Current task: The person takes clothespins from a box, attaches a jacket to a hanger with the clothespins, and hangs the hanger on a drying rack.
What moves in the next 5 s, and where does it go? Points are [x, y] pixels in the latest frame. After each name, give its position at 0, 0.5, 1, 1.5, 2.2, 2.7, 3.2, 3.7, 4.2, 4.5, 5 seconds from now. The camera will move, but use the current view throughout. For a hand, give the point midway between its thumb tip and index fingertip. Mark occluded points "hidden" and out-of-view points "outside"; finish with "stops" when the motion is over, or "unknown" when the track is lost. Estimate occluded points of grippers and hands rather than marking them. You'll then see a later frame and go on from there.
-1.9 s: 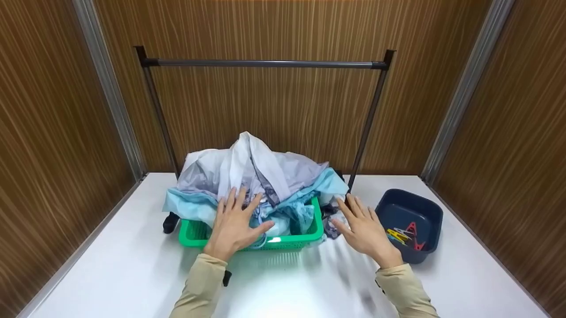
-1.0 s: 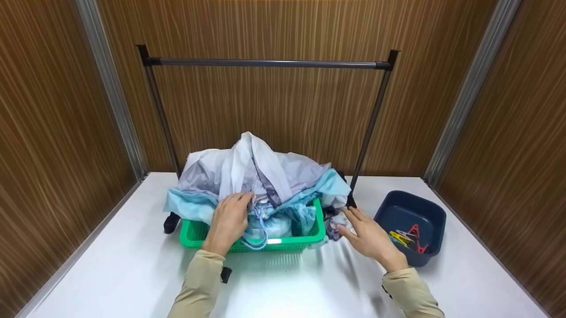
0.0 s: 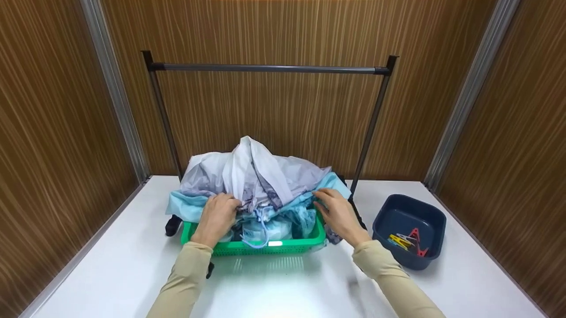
lavender jacket on a blue hanger: [256, 177] [258, 172] [270, 170] [277, 164] [281, 166] [282, 167] [280, 172] stops
left hand: [243, 205] [246, 192] [241, 163] [237, 155] [232, 163] [232, 165] stops
right hand: [318, 197] [314, 180] [322, 159] [337, 150] [344, 157] [344, 159] [344, 166] [355, 171] [366, 200] [380, 214] [393, 221]

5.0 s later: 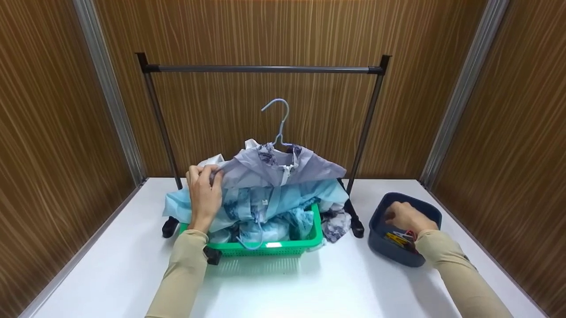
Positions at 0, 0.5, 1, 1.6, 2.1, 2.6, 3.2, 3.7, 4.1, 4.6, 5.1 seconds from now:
yellow clothespin: [396, 239] [396, 239] [392, 238] [394, 232] [396, 227] [390, 212] [367, 203] [354, 188] [346, 180] [338, 178] [322, 175]
right hand: [389, 218] [398, 230] [402, 233] unknown

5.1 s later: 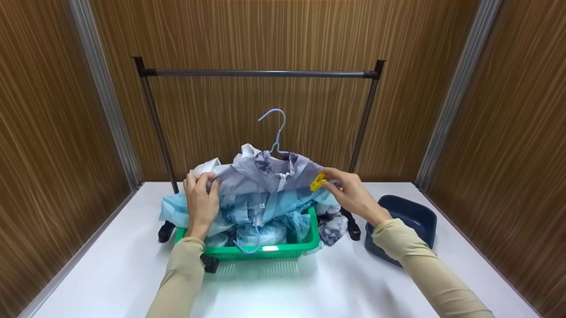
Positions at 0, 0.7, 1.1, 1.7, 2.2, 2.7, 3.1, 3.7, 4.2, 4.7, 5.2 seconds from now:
yellow clothespin: [317, 182] [297, 174] [280, 163] [254, 152] [246, 151] [244, 160] stops
right hand: [325, 177] [304, 168] [286, 157] [258, 148] [249, 148] [246, 157] [246, 155] [270, 166] [301, 178] [335, 192] [361, 201]

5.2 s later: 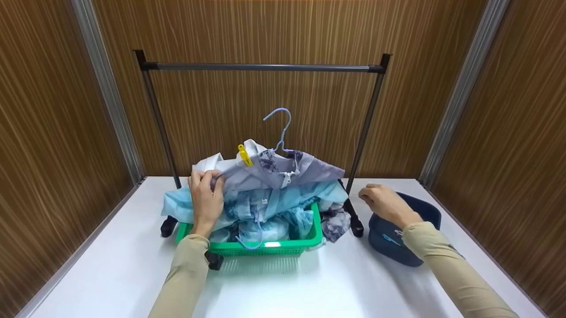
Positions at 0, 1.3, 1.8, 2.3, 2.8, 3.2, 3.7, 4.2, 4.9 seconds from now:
gray clothespin: [404, 236] [404, 236] [404, 236] [402, 236] [397, 228] [394, 221] [387, 210] [376, 200] [360, 187]
right hand: [364, 197] [406, 223] [409, 232] [413, 235] [405, 224] [399, 215] [389, 203] [377, 196] [365, 182]

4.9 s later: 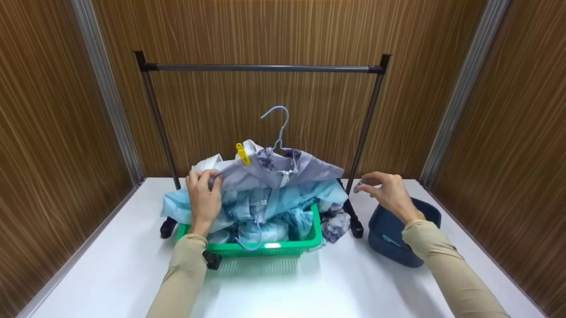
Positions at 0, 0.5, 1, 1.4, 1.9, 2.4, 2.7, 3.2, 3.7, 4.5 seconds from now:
gray clothespin: [359, 186] [344, 171] [329, 160] [322, 152] [315, 153] [314, 152] [314, 152] stops
right hand: [365, 182] [354, 169] [340, 158] [332, 150] [324, 151] [320, 151] [320, 150] [320, 148] [328, 158] [335, 163]

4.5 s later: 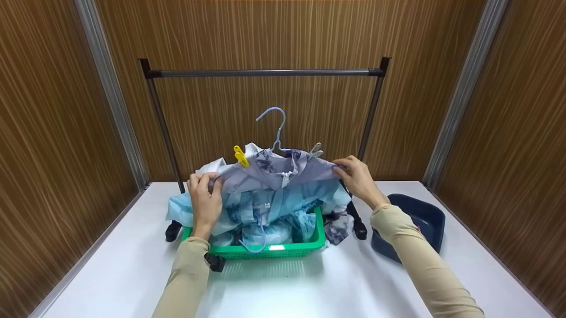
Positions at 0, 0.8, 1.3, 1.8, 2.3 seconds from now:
lavender jacket on a blue hanger: [275, 177] [276, 180] [279, 175] [281, 164] [290, 154]
yellow clothespin: [241, 156] [242, 160] [247, 154] [256, 134] [278, 112]
gray clothespin: [315, 151] [316, 154] [320, 148] [327, 142] [340, 134]
left hand: [226, 176] [229, 180] [223, 181] [231, 206] [230, 209]
right hand: [337, 165] [337, 169] [342, 164] [348, 161] [355, 157]

